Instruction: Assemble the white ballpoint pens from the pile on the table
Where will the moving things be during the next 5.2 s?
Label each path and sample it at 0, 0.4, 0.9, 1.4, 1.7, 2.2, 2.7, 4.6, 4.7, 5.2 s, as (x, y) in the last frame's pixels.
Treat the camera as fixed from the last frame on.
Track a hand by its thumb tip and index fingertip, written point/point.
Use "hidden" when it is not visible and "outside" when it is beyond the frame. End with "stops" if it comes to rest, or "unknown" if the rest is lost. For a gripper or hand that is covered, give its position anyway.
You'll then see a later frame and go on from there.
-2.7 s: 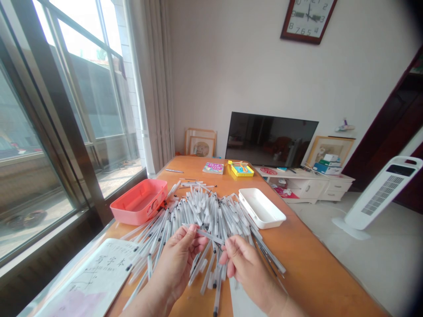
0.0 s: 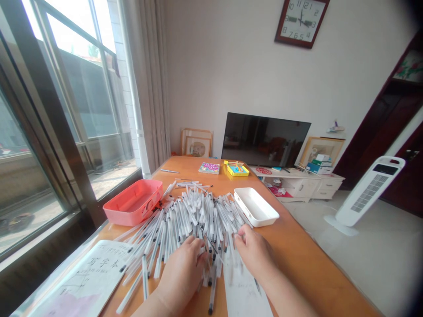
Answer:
translucent white pen: hidden (212, 244) (216, 259) (207, 242) (205, 242) (205, 247) (220, 248) (216, 252) (217, 251) (218, 249)
left hand: (203, 253)/(205, 255) (215, 264)/(223, 252) (207, 237)/(208, 231) (198, 230)/(203, 229) (197, 229)/(200, 231) (188, 223)/(190, 222) (210, 252)/(216, 249) (208, 254)/(208, 261) stops
right hand: (239, 236)/(240, 238) (237, 231)/(238, 232) (232, 236)/(231, 241) (221, 246)/(217, 262) (216, 253)/(218, 267) (220, 253)/(216, 256) (230, 240)/(233, 256) (223, 243)/(226, 257) (226, 240)/(228, 257) (228, 238)/(229, 258)

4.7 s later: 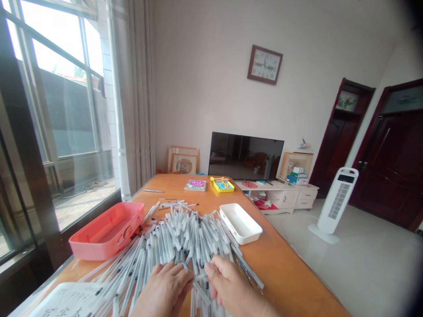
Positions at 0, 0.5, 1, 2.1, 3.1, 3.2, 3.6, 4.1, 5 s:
translucent white pen: (200, 277) (201, 275) (200, 278) (199, 278) (199, 278) (193, 276) (178, 259) hidden hidden
thin pen refill: hidden hidden hidden hidden hidden (206, 271) (220, 247) hidden hidden
left hand: (190, 281)/(191, 290) (190, 281)/(190, 291) (190, 282)/(190, 292) (190, 282)/(191, 291) (189, 282)/(190, 289) (186, 280)/(187, 288) (173, 270)/(173, 275) (180, 280)/(181, 283) (192, 272)/(193, 263)
right hand: (209, 263)/(211, 284) (211, 261)/(212, 284) (210, 265)/(213, 285) (209, 267)/(209, 286) (211, 272)/(210, 282) (216, 265)/(216, 275) (233, 247)/(233, 256) (216, 261)/(215, 265) (217, 256)/(219, 267)

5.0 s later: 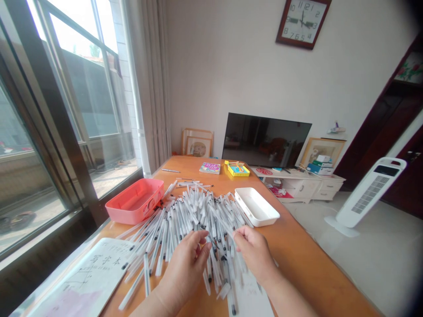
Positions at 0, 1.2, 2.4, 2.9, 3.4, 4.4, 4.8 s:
translucent white pen: (204, 269) (204, 240) (220, 238) (217, 239) (206, 232) stops
left hand: (211, 244)/(211, 236) (199, 227)/(202, 235) (208, 244)/(214, 241) (206, 243)/(212, 235) (205, 230)/(208, 228) (199, 228)/(202, 231) (200, 228)/(203, 232)
right hand: (235, 233)/(236, 243) (212, 251)/(213, 259) (231, 230)/(235, 248) (229, 230)/(228, 249) (228, 232)/(221, 247) (220, 236)/(218, 247) (222, 234)/(217, 247)

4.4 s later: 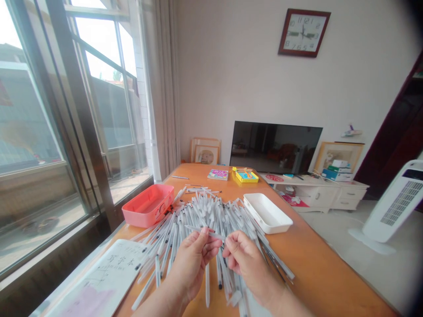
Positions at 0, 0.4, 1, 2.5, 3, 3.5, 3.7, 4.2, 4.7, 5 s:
translucent white pen: (213, 235) (214, 235) (216, 231) (213, 220) (206, 216) (198, 214) (174, 205) hidden hidden hidden
left hand: (208, 229)/(212, 233) (209, 229)/(212, 234) (210, 224)/(213, 227) (209, 212)/(210, 220) (203, 208)/(202, 215) (207, 208)/(206, 217) (184, 199)/(185, 205) (212, 221)/(210, 218) unknown
right hand: (229, 237)/(227, 249) (231, 236)/(226, 249) (228, 233)/(228, 241) (228, 219)/(223, 233) (228, 223)/(228, 229) (227, 228)/(225, 235) (233, 227)/(233, 234) (230, 233)/(235, 241) (234, 230)/(236, 238) (233, 230)/(234, 238)

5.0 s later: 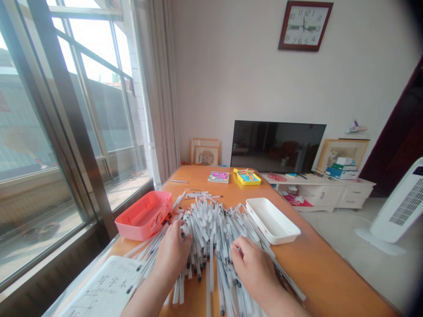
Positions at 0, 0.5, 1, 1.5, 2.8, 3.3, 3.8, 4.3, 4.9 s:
translucent white pen: hidden (203, 235) (211, 235) (221, 228) (228, 246) (211, 240) (209, 235) (216, 237) (216, 236)
left hand: (189, 233)/(186, 225) (196, 222)/(188, 211) (203, 224)/(195, 220) (206, 232)/(203, 216) (227, 246)/(228, 264) (211, 229)/(215, 229) (201, 222)/(200, 220) (209, 225)/(210, 230) (208, 226)/(210, 233)
right hand: (236, 246)/(237, 255) (232, 246)/(231, 255) (230, 240)/(228, 249) (241, 231)/(239, 238) (241, 231)/(234, 238) (231, 239)/(228, 238) (226, 246)/(220, 262) (227, 247)/(229, 259) (226, 247)/(227, 255)

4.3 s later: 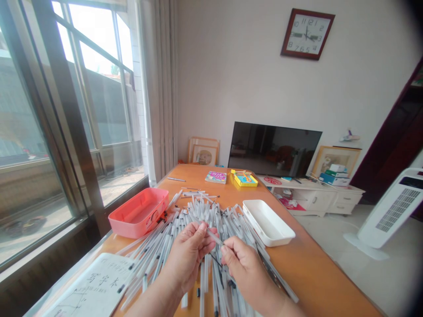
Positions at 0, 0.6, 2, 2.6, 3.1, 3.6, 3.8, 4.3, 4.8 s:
translucent white pen: (213, 237) (213, 237) (213, 238) (202, 232) (173, 215) (199, 231) hidden hidden hidden
thin pen refill: hidden hidden hidden (219, 243) (211, 236) hidden hidden hidden hidden
left hand: (207, 225)/(207, 230) (206, 225)/(207, 233) (207, 226)/(207, 235) (202, 224)/(199, 234) (182, 214)/(181, 218) (203, 232)/(201, 228) (190, 233)/(193, 225) (195, 246)/(203, 237) (201, 244)/(208, 235)
right hand: (224, 247)/(226, 260) (223, 248)/(224, 256) (222, 248)/(224, 256) (226, 252)/(226, 250) (234, 250)/(233, 256) (237, 251)/(239, 258) (236, 250)/(237, 255) (215, 267)/(209, 253) (222, 260)/(221, 244)

